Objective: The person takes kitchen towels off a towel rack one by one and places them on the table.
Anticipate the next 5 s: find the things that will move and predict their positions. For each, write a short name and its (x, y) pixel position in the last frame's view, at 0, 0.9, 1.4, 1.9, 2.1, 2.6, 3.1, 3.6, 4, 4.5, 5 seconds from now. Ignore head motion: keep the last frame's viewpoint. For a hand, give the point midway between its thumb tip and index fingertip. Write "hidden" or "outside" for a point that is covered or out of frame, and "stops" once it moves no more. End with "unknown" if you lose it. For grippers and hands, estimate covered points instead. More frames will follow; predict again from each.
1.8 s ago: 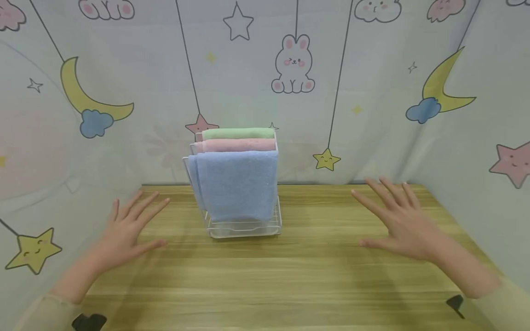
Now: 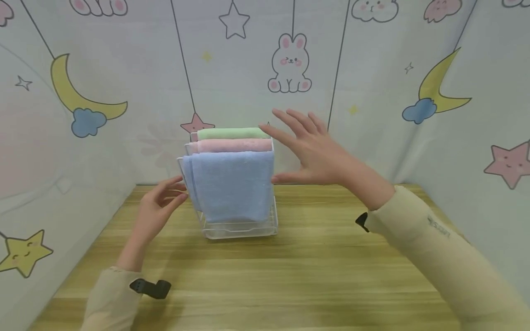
right hand: (262, 155) (242, 156) (237, 160) (235, 161) (235, 162) (237, 161) (240, 157) stops

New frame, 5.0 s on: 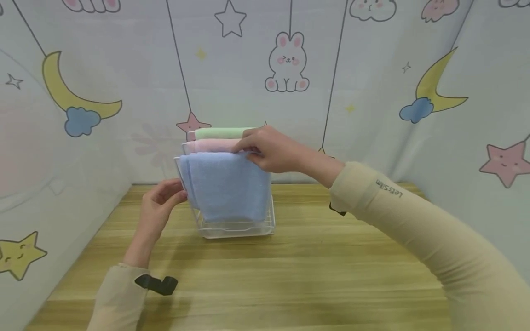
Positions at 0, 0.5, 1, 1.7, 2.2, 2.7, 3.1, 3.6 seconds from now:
blue towel: (229, 187) (228, 185) (232, 185) (233, 185) (233, 184) (235, 181) (233, 173) (230, 106)
right hand: (236, 154) (237, 153) (237, 152) (238, 153) (237, 154) (237, 145) (233, 135) (249, 59)

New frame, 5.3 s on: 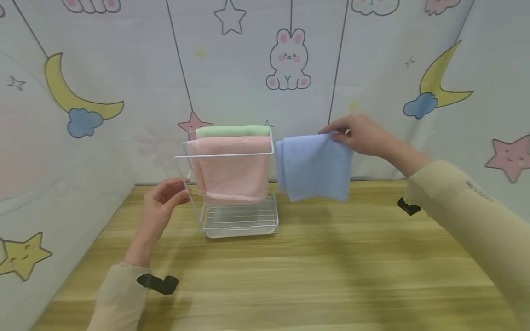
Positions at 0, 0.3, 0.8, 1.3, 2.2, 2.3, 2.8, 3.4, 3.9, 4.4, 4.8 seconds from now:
blue towel: (315, 167) (311, 183) (307, 198) (309, 197) (307, 204) stops
right hand: (322, 137) (318, 153) (312, 167) (308, 168) (305, 177) (305, 177) (304, 177) (302, 158) (286, 129) (260, 118) (243, 131)

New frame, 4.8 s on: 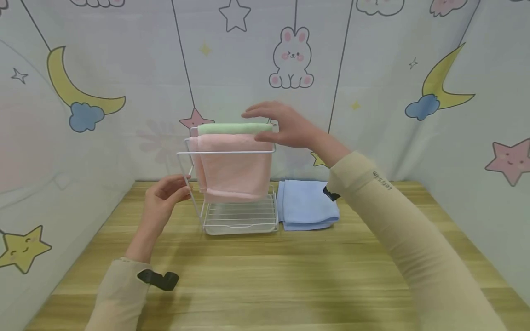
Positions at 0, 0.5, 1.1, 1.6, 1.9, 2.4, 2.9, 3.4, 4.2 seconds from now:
pink towel: (234, 167) (234, 167) (234, 168) (235, 168) (235, 168) (237, 166) (237, 167) (238, 167) (240, 112)
right hand: (245, 129) (239, 141) (241, 142) (242, 140) (244, 138) (247, 136) (245, 137) (246, 137) (250, 71)

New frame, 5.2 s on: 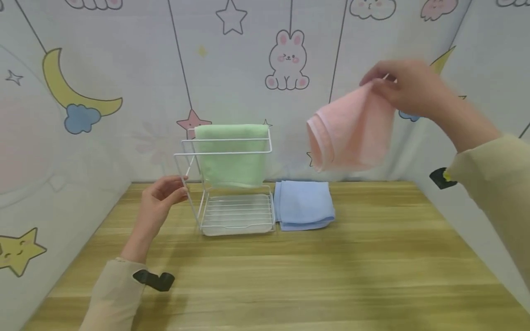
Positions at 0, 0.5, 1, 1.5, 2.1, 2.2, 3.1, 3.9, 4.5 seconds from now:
pink towel: (354, 130) (362, 158) (365, 179) (358, 192) (358, 197) stops
right hand: (361, 85) (368, 126) (383, 153) (378, 168) (364, 175) (363, 176) (359, 178) (352, 168) (346, 154)

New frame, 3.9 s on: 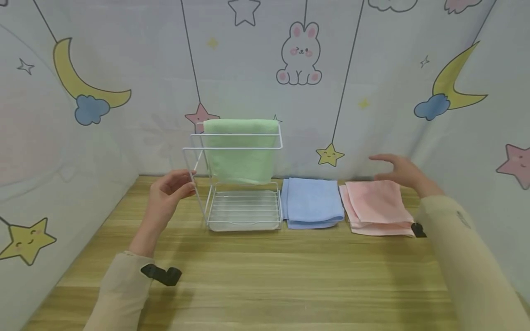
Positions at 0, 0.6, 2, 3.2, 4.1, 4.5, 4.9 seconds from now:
right hand: (364, 168) (358, 154) (297, 116) (249, 124) (253, 129) (254, 130) (258, 128)

